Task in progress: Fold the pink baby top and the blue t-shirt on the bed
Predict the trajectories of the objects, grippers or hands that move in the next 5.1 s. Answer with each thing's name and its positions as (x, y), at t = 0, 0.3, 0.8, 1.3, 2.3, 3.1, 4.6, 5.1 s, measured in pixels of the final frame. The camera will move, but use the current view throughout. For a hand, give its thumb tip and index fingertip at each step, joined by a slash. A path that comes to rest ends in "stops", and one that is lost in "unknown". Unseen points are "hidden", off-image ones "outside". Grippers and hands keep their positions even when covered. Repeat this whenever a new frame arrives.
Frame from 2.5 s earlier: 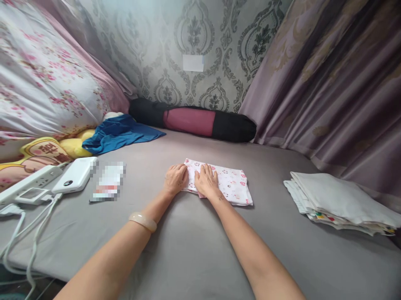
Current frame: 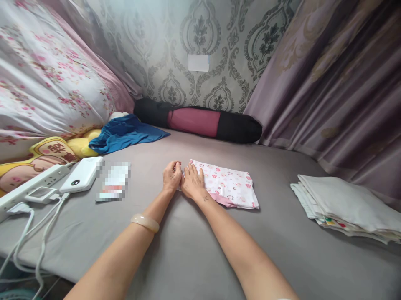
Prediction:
left hand: (179, 164)/(182, 163) (186, 167)/(188, 164) (200, 178)/(201, 171) (200, 179)/(201, 172) (199, 179)/(201, 172) (199, 179)/(201, 172) (190, 174)/(188, 175) (192, 175)/(187, 175)
right hand: (182, 174)/(185, 167) (194, 171)/(194, 163) (204, 176)/(206, 168) (212, 176)/(214, 168) (231, 180)/(232, 173) (238, 179)/(240, 173) unknown

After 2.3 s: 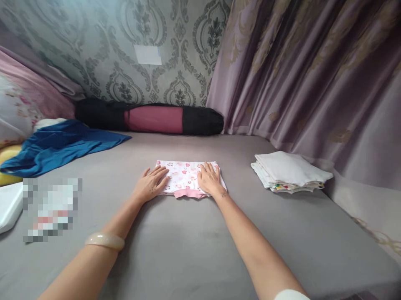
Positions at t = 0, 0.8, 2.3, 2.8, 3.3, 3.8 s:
pink patterned baby top: (188, 178) (188, 178) (186, 179) (187, 179) (187, 180) (220, 167)
left hand: (168, 178)/(170, 171) (168, 178)/(170, 171) (158, 175)/(156, 177) (159, 176)/(153, 177) (164, 172)/(156, 172) (198, 158)/(190, 158)

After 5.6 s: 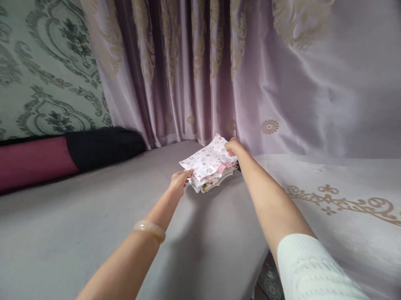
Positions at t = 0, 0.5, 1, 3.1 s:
pink patterned baby top: (209, 159) (205, 162) (205, 164) (197, 169)
left hand: (195, 170)/(191, 174) (177, 179)/(177, 181) (118, 205)/(118, 205) (105, 208)/(103, 207)
right hand: (221, 147)/(225, 145) (224, 150)/(225, 148) (224, 152)/(226, 154) (155, 198)/(160, 185)

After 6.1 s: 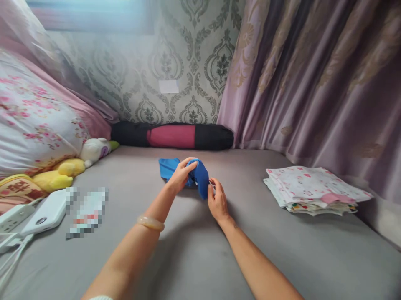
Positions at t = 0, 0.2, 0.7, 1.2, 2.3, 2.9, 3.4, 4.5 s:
blue Pepsi t-shirt: (190, 173) (193, 178) (193, 179) (214, 180) (216, 191) (222, 190) (219, 195) (202, 164)
left hand: (199, 163)/(198, 161) (205, 171)/(207, 166) (194, 172)/(196, 164) (202, 165)/(204, 164) (216, 211)/(215, 208) (205, 180)/(205, 178) (194, 175)/(189, 177) (161, 111)/(157, 110)
right hand: (211, 186)/(210, 178) (213, 185)/(210, 182) (214, 181)/(211, 181) (244, 165)/(241, 169) (233, 169)/(232, 173) (239, 167)/(238, 172) (234, 179)/(233, 179) (246, 124)/(246, 126)

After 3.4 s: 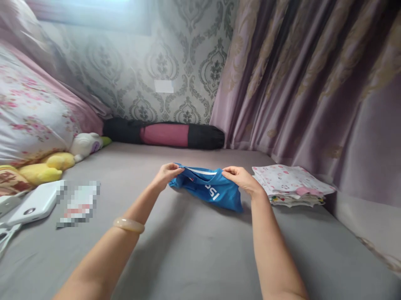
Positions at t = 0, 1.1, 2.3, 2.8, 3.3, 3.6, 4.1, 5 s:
blue Pepsi t-shirt: (208, 187) (192, 157) (191, 153) (185, 134) (195, 155) (192, 148) (189, 146) (176, 203)
left hand: (186, 169)/(181, 171) (157, 108)/(154, 107) unknown
right hand: (221, 172)/(221, 173) (230, 122)/(231, 124) (224, 107)/(227, 112) (227, 105)/(226, 109) (226, 111)/(229, 115) (231, 107)/(228, 110) (235, 103)/(234, 104) (227, 118)/(228, 123)

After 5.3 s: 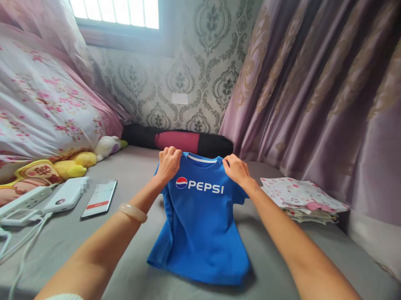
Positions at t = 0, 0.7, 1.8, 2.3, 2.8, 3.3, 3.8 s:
blue Pepsi t-shirt: (199, 212) (200, 213) (199, 206) stops
left hand: (181, 155)/(183, 155) (190, 164)/(188, 165) (184, 163)/(179, 168) (175, 166)/(170, 169) (170, 169)/(163, 170) (165, 167)/(165, 167) (164, 168)/(161, 171)
right hand: (224, 160)/(224, 163) (218, 169)/(218, 171) (223, 169)/(224, 177) (231, 179)/(232, 180) (235, 178)/(236, 181) (235, 177)/(235, 178) (240, 181)/(241, 183)

